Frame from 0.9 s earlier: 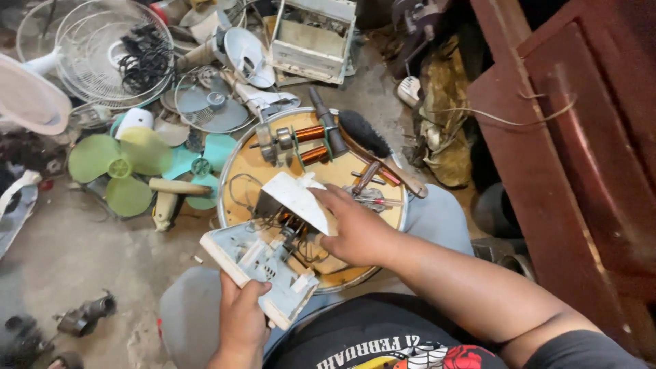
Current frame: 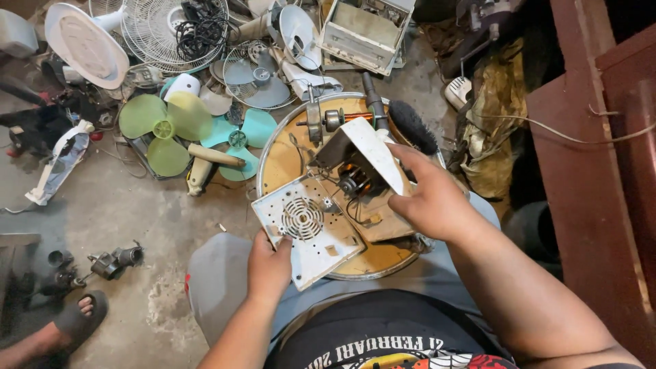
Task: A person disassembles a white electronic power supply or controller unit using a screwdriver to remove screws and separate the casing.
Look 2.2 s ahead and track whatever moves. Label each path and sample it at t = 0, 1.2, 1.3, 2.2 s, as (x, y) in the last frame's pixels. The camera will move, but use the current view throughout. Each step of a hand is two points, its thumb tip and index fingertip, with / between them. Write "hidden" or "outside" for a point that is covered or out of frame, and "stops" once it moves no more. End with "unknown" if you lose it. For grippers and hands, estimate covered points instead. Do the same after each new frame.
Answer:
white casing with motor: (361, 164) (403, 165) (404, 164) (314, 215)
white vented cover plate: (306, 230) (319, 211) (320, 211) hidden
left hand: (288, 238)/(273, 225) (297, 230)/(273, 206) (294, 228)/(273, 205) (287, 223)/(266, 203)
right hand: (397, 199)/(388, 145) (455, 191)/(442, 140) (458, 191)/(443, 140) (345, 202)/(343, 189)

